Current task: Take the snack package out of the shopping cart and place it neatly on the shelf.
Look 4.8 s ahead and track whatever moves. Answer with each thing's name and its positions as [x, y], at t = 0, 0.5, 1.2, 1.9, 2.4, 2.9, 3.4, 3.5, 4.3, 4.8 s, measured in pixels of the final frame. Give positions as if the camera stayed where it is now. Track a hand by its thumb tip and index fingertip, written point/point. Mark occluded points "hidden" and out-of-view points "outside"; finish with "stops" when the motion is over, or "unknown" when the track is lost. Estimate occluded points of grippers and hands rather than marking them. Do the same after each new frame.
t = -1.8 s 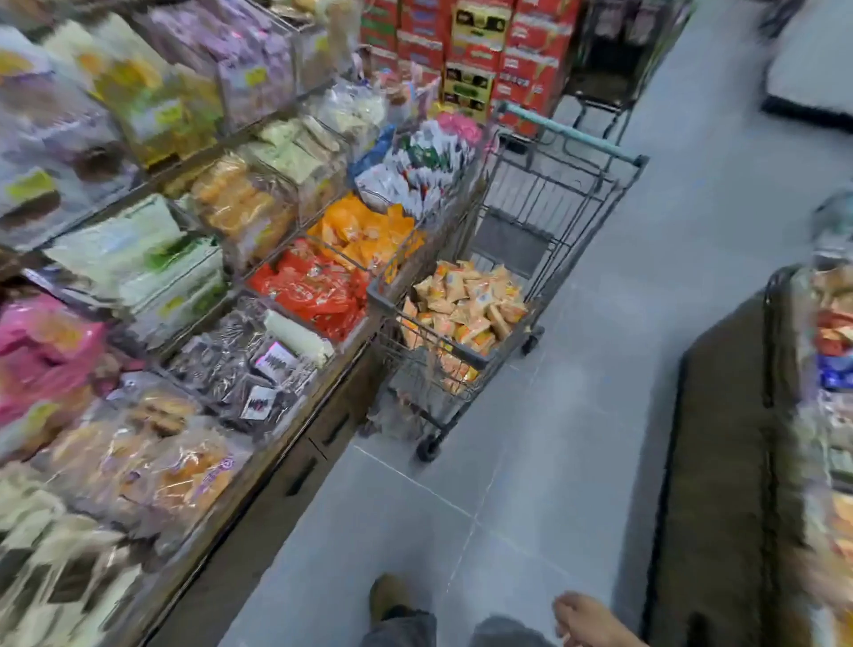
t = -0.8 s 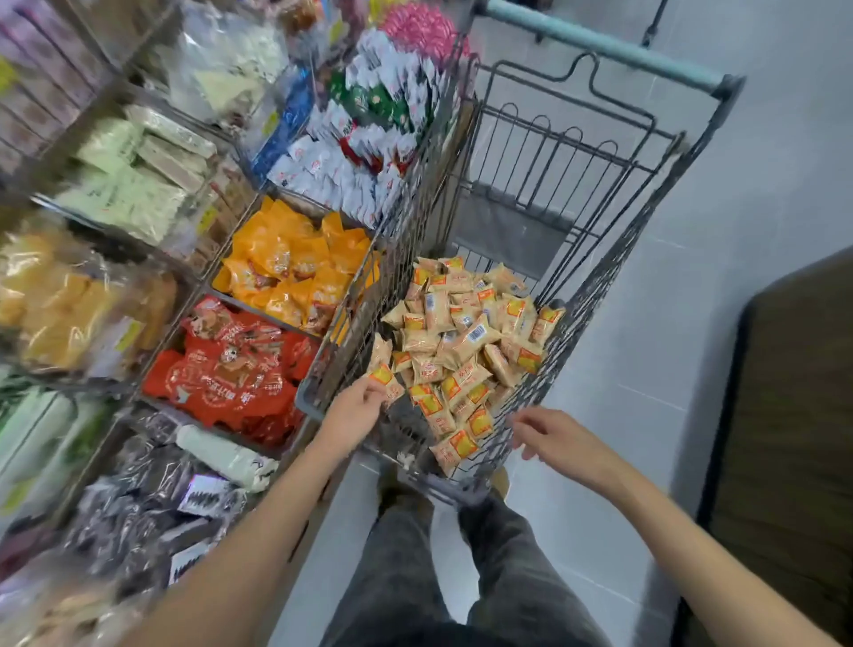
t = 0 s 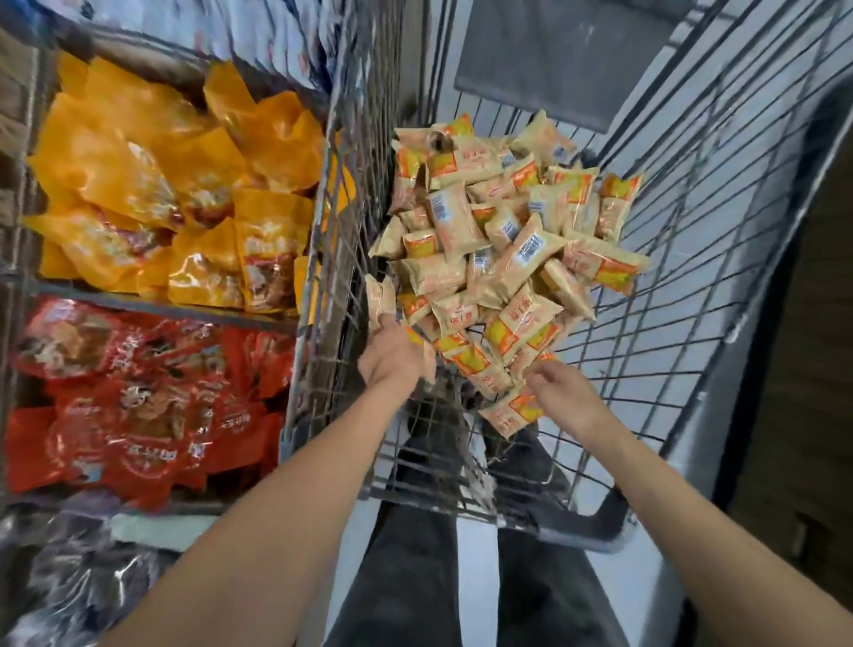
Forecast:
beige and orange snack packet: [418, 352] [551, 397] [580, 394] [593, 378] [570, 389] [558, 382] [536, 405] [537, 402] outside outside
beige and orange snack packet: [521, 321] [521, 321] [523, 318] [554, 390] [550, 390] [552, 384] [546, 413] [549, 411] outside outside
beige and orange snack packet: [464, 354] [464, 354] [464, 354] [464, 354] [464, 354] [464, 354] [448, 341] [448, 338] [320, 631] outside
left hand: [407, 340]/[388, 322] [525, 410]/[528, 408] [532, 326]/[500, 310] [534, 382]/[536, 361] [538, 390]/[544, 381] [466, 347]/[469, 342] [459, 321]/[446, 328] [452, 321]/[442, 329] outside/[255, 645] outside
right hand: [529, 374]/[518, 374] [557, 384]/[544, 381] [591, 382]/[578, 380] [585, 363]/[560, 358] [559, 371]/[542, 355] [531, 367]/[535, 358] [530, 389]/[535, 377] [531, 389]/[534, 378] outside outside

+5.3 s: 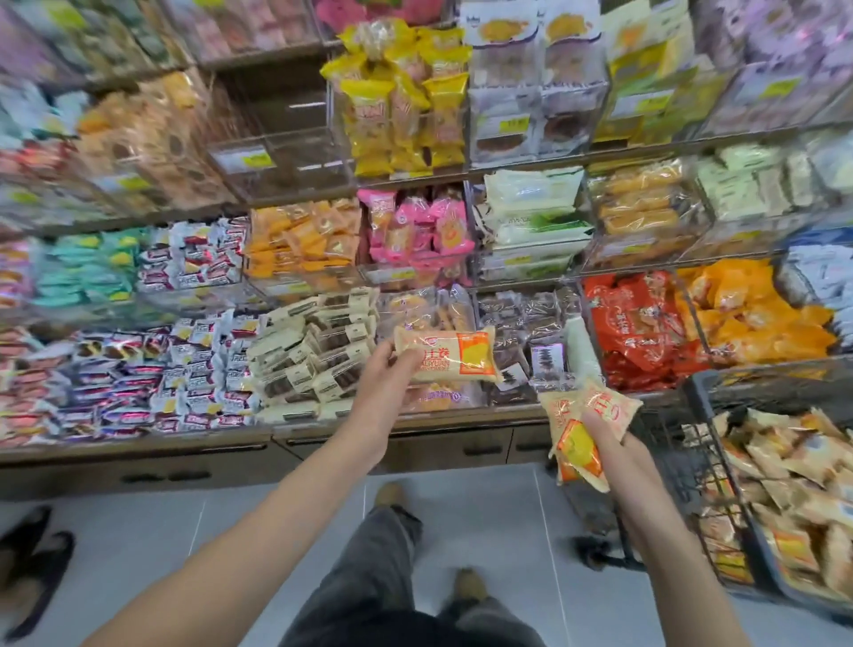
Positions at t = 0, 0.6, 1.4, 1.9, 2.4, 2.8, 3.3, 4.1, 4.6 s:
beige and orange snack packet: [565, 430] [307, 136] [302, 90] [303, 79] [297, 74] [285, 93] [266, 97] [256, 114] [293, 94]
beige and orange snack packet: [593, 432] [330, 132] [317, 88] [323, 85] [316, 78] [296, 90] [268, 94] [259, 104] [295, 110]
beige and orange snack packet: [446, 355] [152, 177] [294, 112] [310, 118] [324, 123] [282, 84] stops
left hand: [418, 349]/[423, 338] [124, 182]/[129, 181] [288, 114]/[287, 113] unknown
right hand: [584, 410]/[567, 425] [306, 116]/[315, 121] [301, 78]/[307, 82] [297, 80]/[311, 78] [290, 67]/[309, 72] [265, 103]/[291, 82] [245, 76]/[276, 91] [253, 89]/[261, 88] [314, 101]/[324, 92]

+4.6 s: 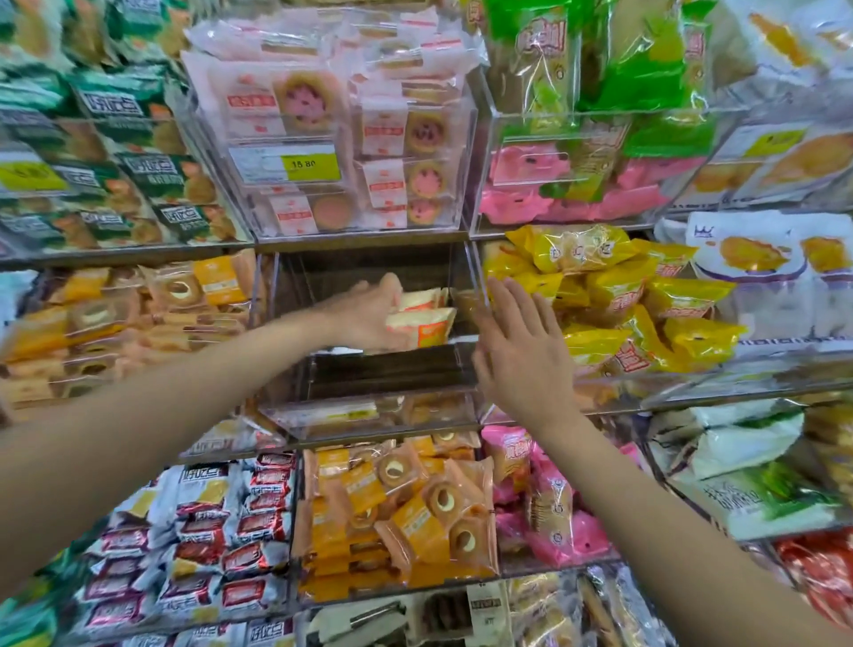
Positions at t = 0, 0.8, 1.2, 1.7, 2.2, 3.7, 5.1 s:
beige and orange snack packet: [418, 304] [432, 317] [432, 315] [437, 309] [432, 320] hidden hidden
beige and orange snack packet: [418, 327] [434, 336] [431, 336] [432, 332] [428, 342] hidden hidden
left hand: [414, 343]/[392, 307] [423, 342]/[433, 307] [417, 339]/[423, 296] [424, 326]/[436, 309] [422, 300]/[430, 288] outside outside
right hand: [482, 343]/[485, 317] [484, 342]/[482, 315] [484, 340]/[482, 315] [485, 341]/[483, 317] [497, 340]/[488, 313] outside outside

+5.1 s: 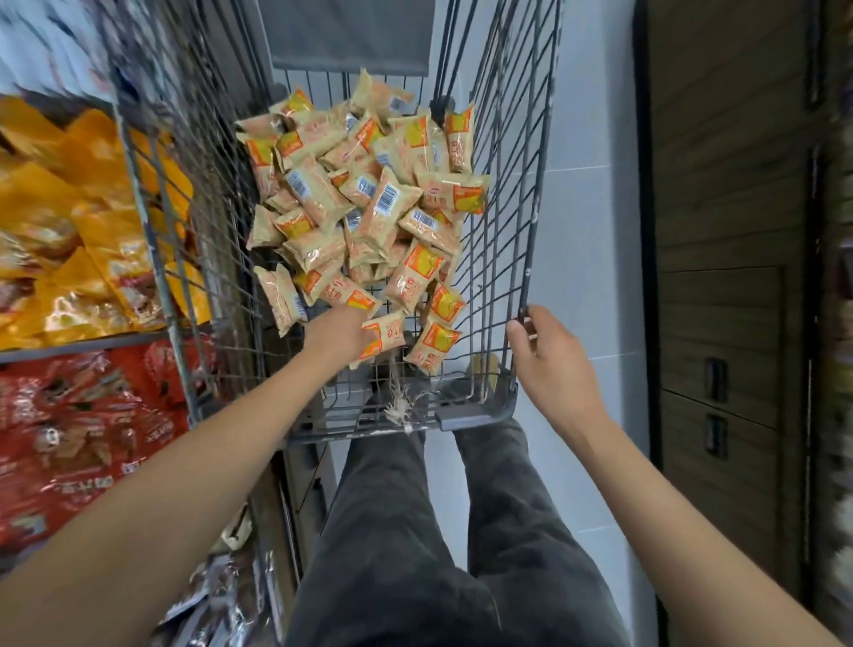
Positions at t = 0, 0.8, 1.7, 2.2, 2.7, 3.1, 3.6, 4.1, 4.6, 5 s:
beige and orange snack packet: [377, 336] [525, 320] [525, 335] [495, 413] [522, 374] [514, 371] [548, 425] [504, 643] outside outside
beige and orange snack packet: [414, 275] [414, 275] [424, 327] [484, 371] [553, 368] [549, 370] [564, 406] [514, 569] outside outside
beige and orange snack packet: [433, 345] [433, 345] hidden hidden [435, 343] [438, 354] [368, 318] outside outside outside
left hand: [375, 326]/[362, 323] [383, 294]/[385, 299] [417, 305]/[419, 299] [464, 317]/[480, 334] [435, 337]/[422, 334] [438, 345]/[436, 352] [357, 295]/[357, 274] outside outside outside
right hand: [513, 319]/[514, 323] [528, 301]/[519, 302] [528, 315]/[519, 318] [453, 385]/[464, 351] [526, 356]/[535, 344] [524, 356]/[528, 344] [535, 414]/[554, 387] outside/[477, 572] outside outside

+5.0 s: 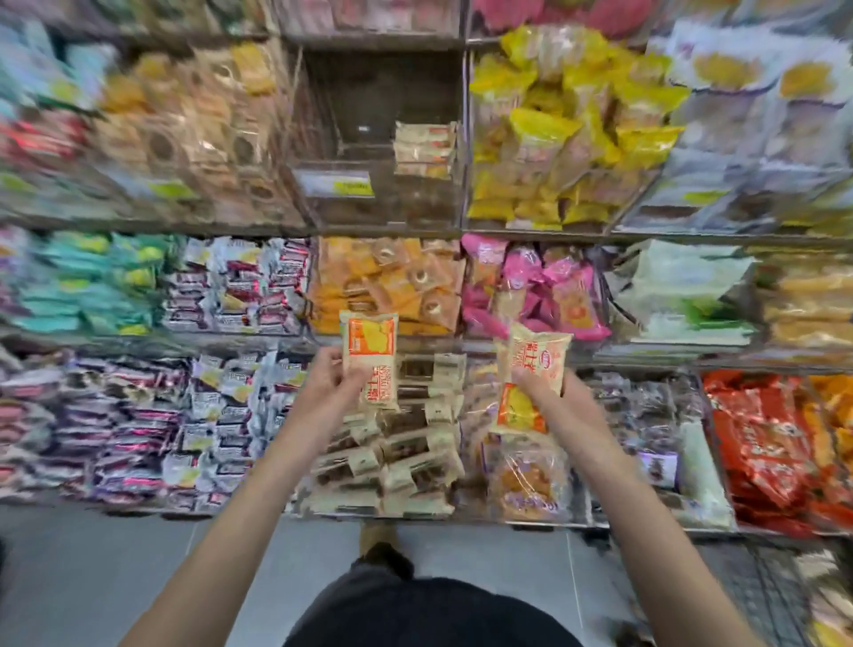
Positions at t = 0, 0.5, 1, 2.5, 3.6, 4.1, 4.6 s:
beige and orange snack packet: [516, 379] [428, 231] [456, 242] [419, 248] [362, 197] [389, 95] [435, 165]
beige and orange snack packet: [533, 379] [441, 233] [468, 246] [433, 258] [375, 180] [387, 114] [433, 182]
beige and orange snack packet: [371, 359] [385, 87] [425, 175] [408, 149] stops
left hand: [368, 359]/[361, 353] [364, 96]/[370, 65] [424, 146]/[427, 148] [437, 247]/[458, 226] [367, 207]/[374, 196] [382, 132]/[375, 98] [420, 186]/[429, 166]
right hand: [516, 365]/[515, 361] [430, 222]/[437, 224] [455, 244]/[461, 241] [401, 282]/[462, 215] [374, 197]/[387, 168] [465, 157]/[472, 153] [465, 159]/[471, 148]

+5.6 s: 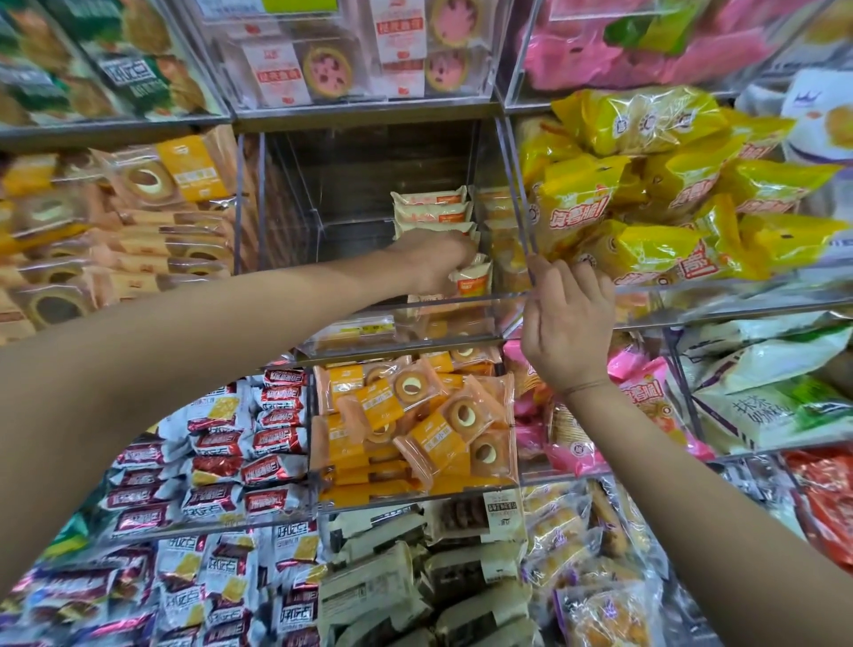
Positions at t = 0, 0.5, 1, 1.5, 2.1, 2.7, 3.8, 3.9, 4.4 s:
beige and orange snack packet: [467, 264] [467, 266] [444, 318] hidden hidden hidden hidden hidden hidden
beige and orange snack packet: [461, 282] [460, 288] [448, 350] hidden hidden hidden hidden hidden hidden
left hand: [459, 284]/[461, 265] [455, 288]/[456, 274] [487, 453]/[498, 455] outside outside outside outside outside outside
right hand: [536, 288]/[534, 261] [537, 289]/[534, 265] [557, 365]/[562, 327] outside outside outside outside outside outside

